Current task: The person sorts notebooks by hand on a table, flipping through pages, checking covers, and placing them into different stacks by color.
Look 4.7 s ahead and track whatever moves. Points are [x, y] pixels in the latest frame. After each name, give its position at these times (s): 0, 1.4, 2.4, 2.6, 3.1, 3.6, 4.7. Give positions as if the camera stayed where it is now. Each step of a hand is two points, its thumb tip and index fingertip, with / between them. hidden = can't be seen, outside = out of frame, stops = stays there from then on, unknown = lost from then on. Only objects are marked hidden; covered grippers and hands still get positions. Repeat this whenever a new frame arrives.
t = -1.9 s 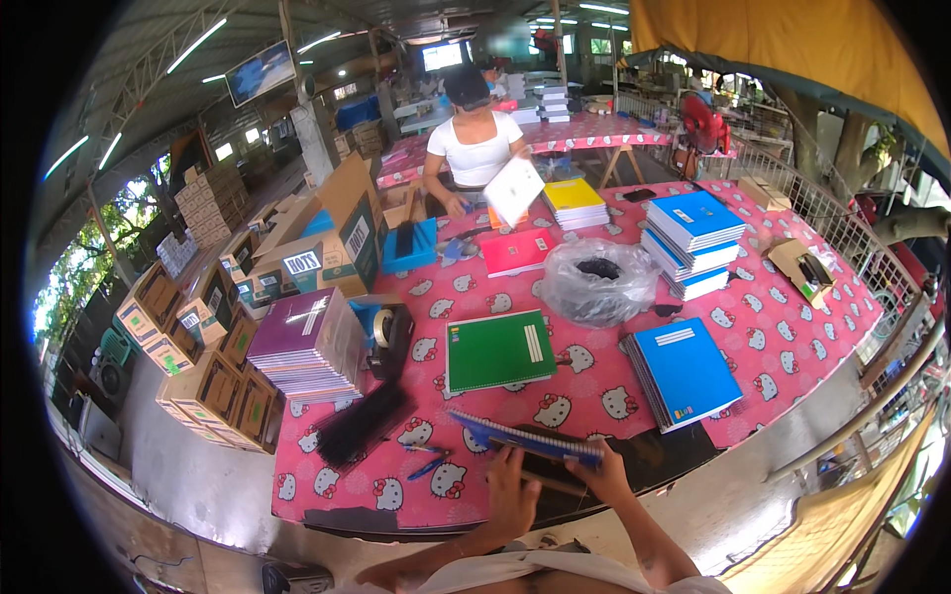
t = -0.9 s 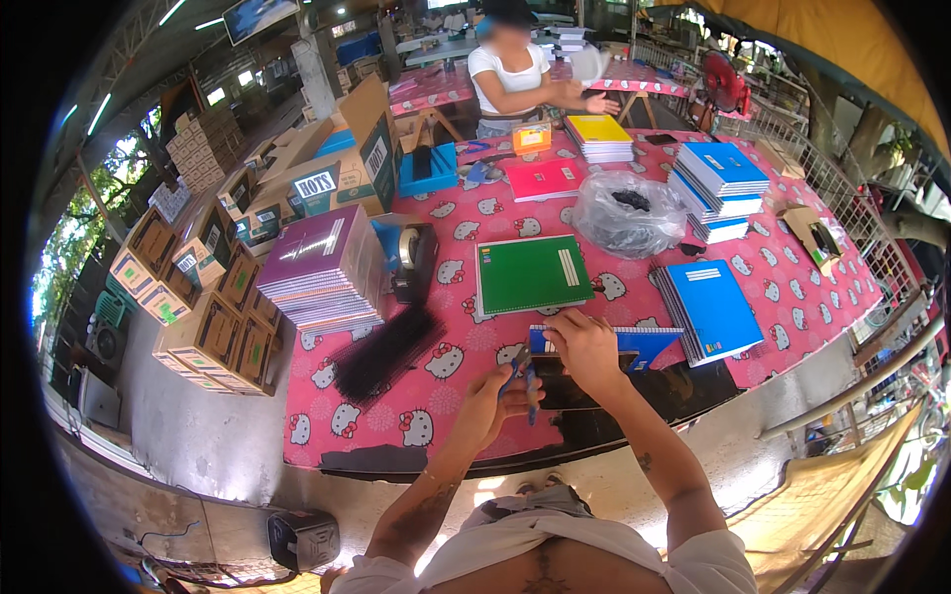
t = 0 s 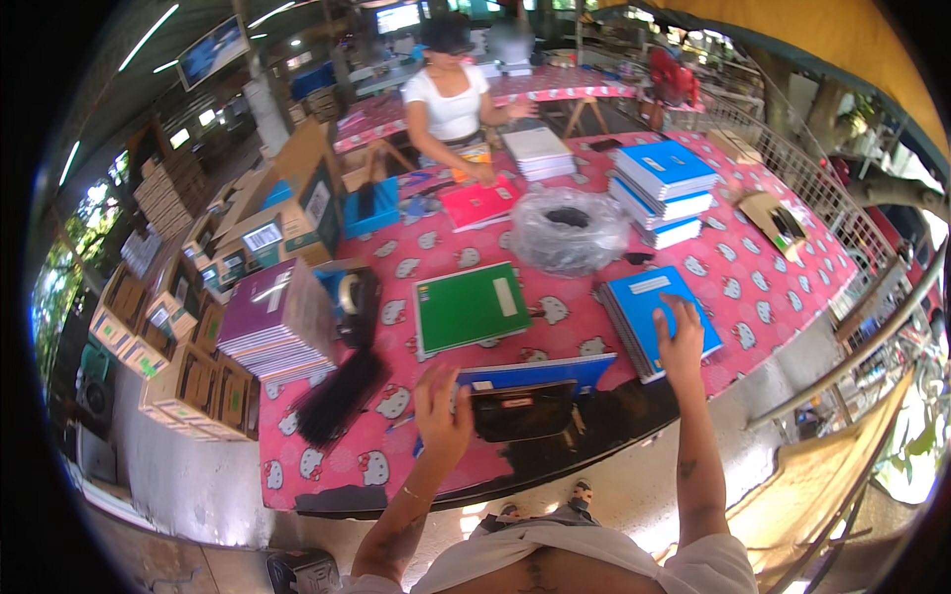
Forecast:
dark blue spiral notebook: [535, 374] [654, 319] [650, 319] [663, 315] stops
left hand: [463, 391]/[455, 368] [626, 312]/[617, 302] [634, 268]/[618, 280] [674, 274]/[665, 272] outside/[536, 559] outside [459, 305]/[456, 302]
right hand: [657, 313]/[664, 297] [699, 334]/[700, 326] [695, 331]/[668, 336] [716, 368]/[693, 373] [727, 503]/[722, 503] [669, 593]/outside [552, 383]/[549, 352]

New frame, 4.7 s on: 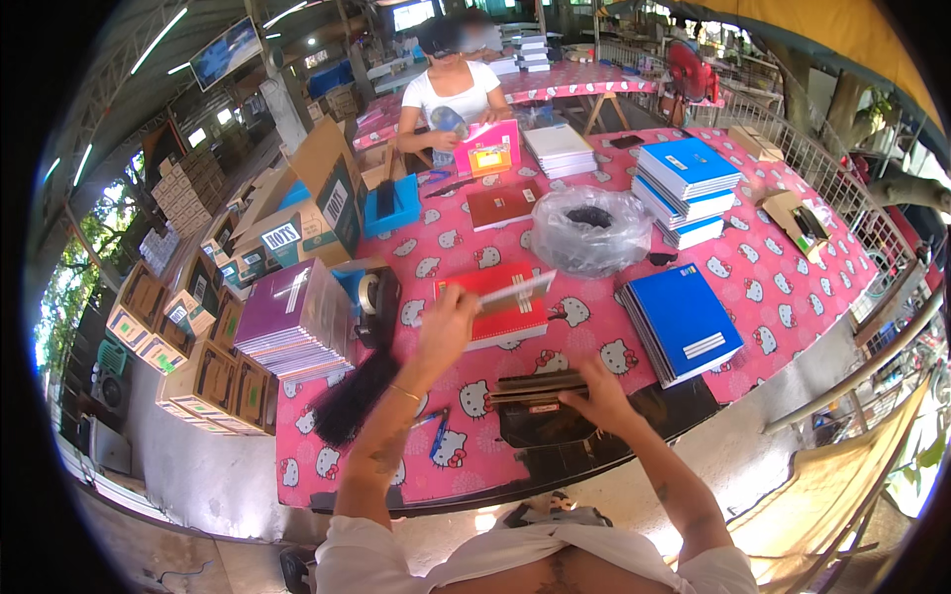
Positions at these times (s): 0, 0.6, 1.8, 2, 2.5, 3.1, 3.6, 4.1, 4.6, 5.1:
green notebook: [498, 294] [575, 355] [542, 391] [554, 390] [561, 386] [558, 383] [563, 383] [557, 384] [550, 387] [541, 382]
dark slotted notebook stand: [542, 407] [551, 425] stops
left hand: [476, 308]/[472, 305] [561, 342]/[559, 329] [385, 387]/[381, 380] [433, 382]/[427, 364] [459, 385]/[458, 373] [470, 380]/[467, 367] [471, 382]/[466, 372] [511, 390]/[484, 350] [508, 366]/[478, 322] [517, 380]/[490, 338]
right hand: [570, 387]/[567, 355] [592, 381]/[593, 365] [585, 395]/[609, 356] [484, 396]/[477, 376] [482, 374]/[482, 369] [485, 378]/[486, 367] [493, 382]/[489, 372] [525, 378]/[517, 366] [517, 381]/[510, 367] [550, 378]/[539, 362]

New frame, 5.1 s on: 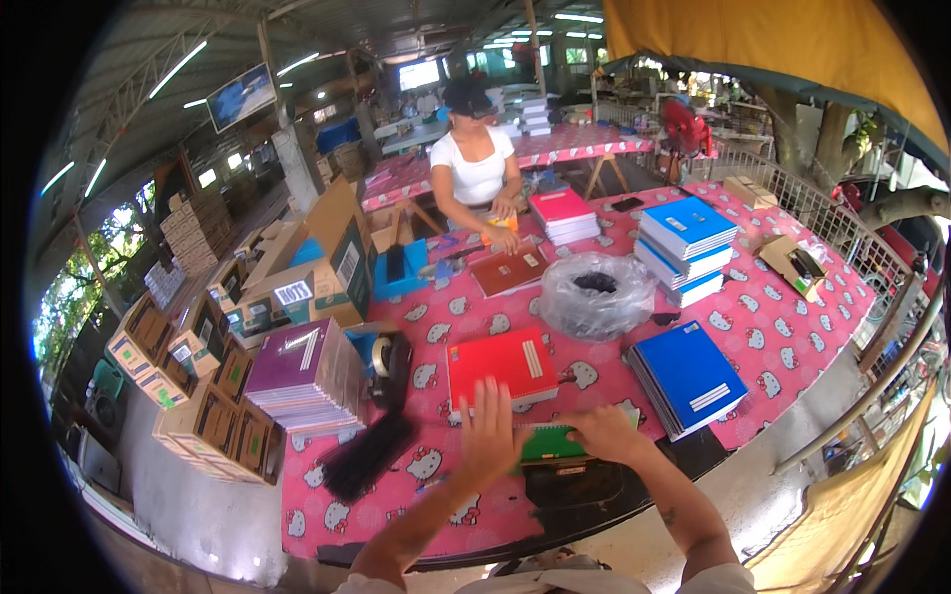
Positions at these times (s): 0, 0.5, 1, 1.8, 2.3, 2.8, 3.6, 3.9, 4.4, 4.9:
green notebook: [560, 441] [563, 438] [574, 443] [558, 441] [556, 437] [550, 435] [544, 436] [555, 439] [584, 459] [586, 466]
blue-handled pliers: [449, 488] [449, 488] [449, 488] [449, 488] [449, 488] [449, 488] [449, 488] [449, 488] [452, 486] [482, 495]
left hand: [537, 440]/[512, 401] [563, 446]/[543, 404] [573, 442]/[561, 434] [578, 477]/[558, 437] [583, 472]/[575, 431] [606, 468]/[600, 423] [628, 473]/[621, 428] [609, 494]/[592, 453] [462, 491]/[446, 470] [471, 483]/[487, 482]
right hand: [569, 437]/[558, 422] [569, 436]/[560, 410] [608, 444]/[602, 418] [601, 442]/[594, 425] [598, 443]/[594, 438] [597, 449]/[592, 438] [601, 450]/[597, 442] [595, 458]/[598, 443] [523, 496]/[511, 480] [527, 445]/[529, 438]

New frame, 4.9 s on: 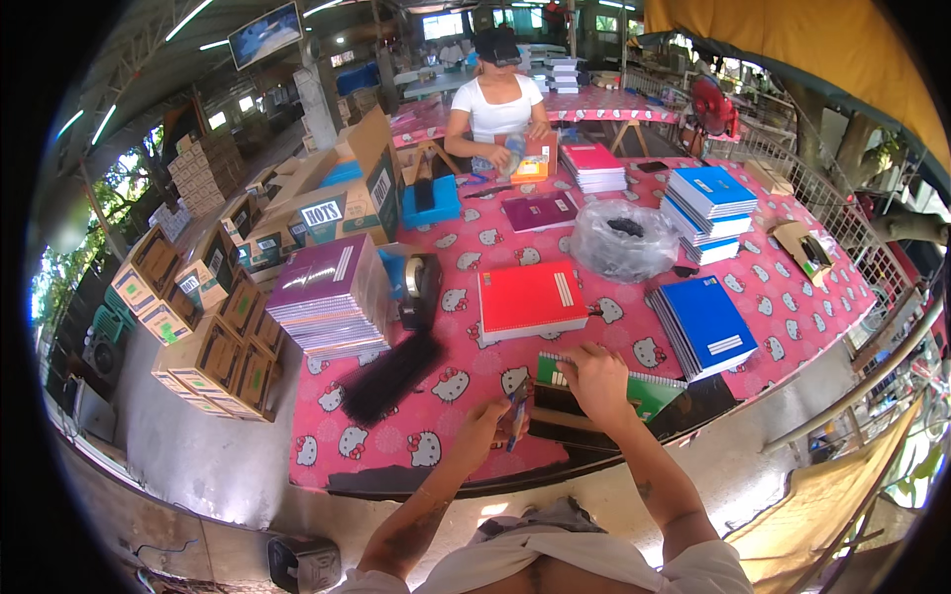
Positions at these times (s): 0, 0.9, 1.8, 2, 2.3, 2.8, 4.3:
green notebook: [617, 388] [616, 383] [753, 271] [717, 308] [697, 327] [704, 320] [704, 320]
blue-handled pliers: [517, 411] [472, 413] stops
left hand: [502, 401]/[515, 404] [551, 380]/[550, 351] [736, 227]/[722, 192] [707, 272]/[694, 244] [692, 301]/[673, 278] [649, 268]/[620, 267] [534, 326]/[536, 316]
right hand: [564, 362]/[567, 355] [701, 323]/[708, 311] [766, 310]/[765, 303] [748, 337]/[742, 336] [719, 350]/[708, 361] [768, 339]/[777, 338] [613, 405]/[594, 385]

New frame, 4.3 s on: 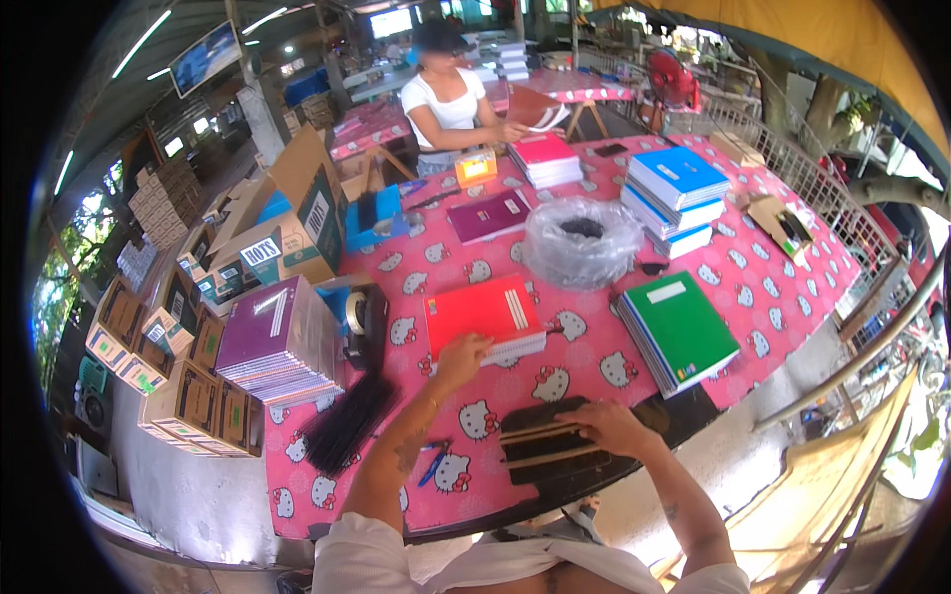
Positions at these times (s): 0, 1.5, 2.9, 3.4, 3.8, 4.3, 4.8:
red notebook: [481, 315] [476, 312] [594, 390] [582, 395] [570, 402] [532, 415] [558, 411]
left hand: [489, 351]/[491, 339] [481, 335]/[480, 336] [587, 389]/[595, 371] [573, 393]/[580, 376] [565, 403]/[566, 391] [471, 451]/[450, 426] [377, 427]/[362, 407]
right hand: [581, 436]/[557, 418] [537, 353]/[537, 328] [616, 398]/[612, 379] [612, 392]/[608, 376] [600, 411]/[598, 392] [572, 423]/[581, 402] [602, 421]/[618, 382]

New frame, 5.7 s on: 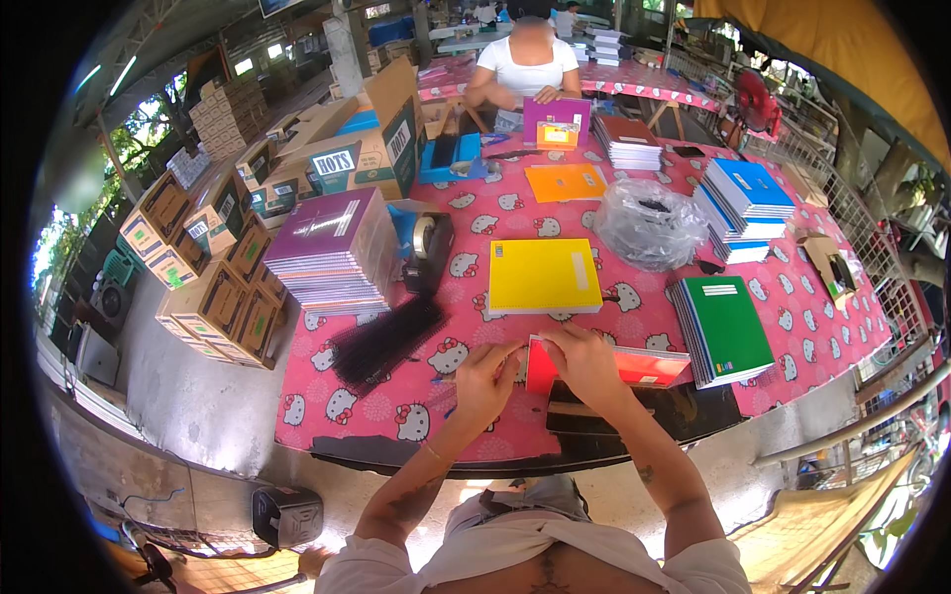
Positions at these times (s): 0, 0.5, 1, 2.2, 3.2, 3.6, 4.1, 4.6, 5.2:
red notebook: [618, 367] [619, 368] [619, 364] [597, 360] [604, 358] [608, 363] [603, 364] [597, 361] [608, 378]
left hand: [519, 356]/[518, 345] [528, 346]/[533, 323] [527, 350]/[526, 339] [557, 425]/[554, 381] [599, 380]/[586, 333] [617, 368]/[610, 322] [613, 381]/[621, 331] [645, 374]/[654, 322] [577, 377]/[578, 359]
right hand: [550, 347]/[545, 335] [547, 347]/[547, 341] [547, 352]/[550, 340] [598, 348]/[596, 334] [610, 364]/[615, 322] [631, 374]/[627, 362] [628, 376]/[625, 362] [627, 376]/[625, 364] [583, 448]/[607, 432]

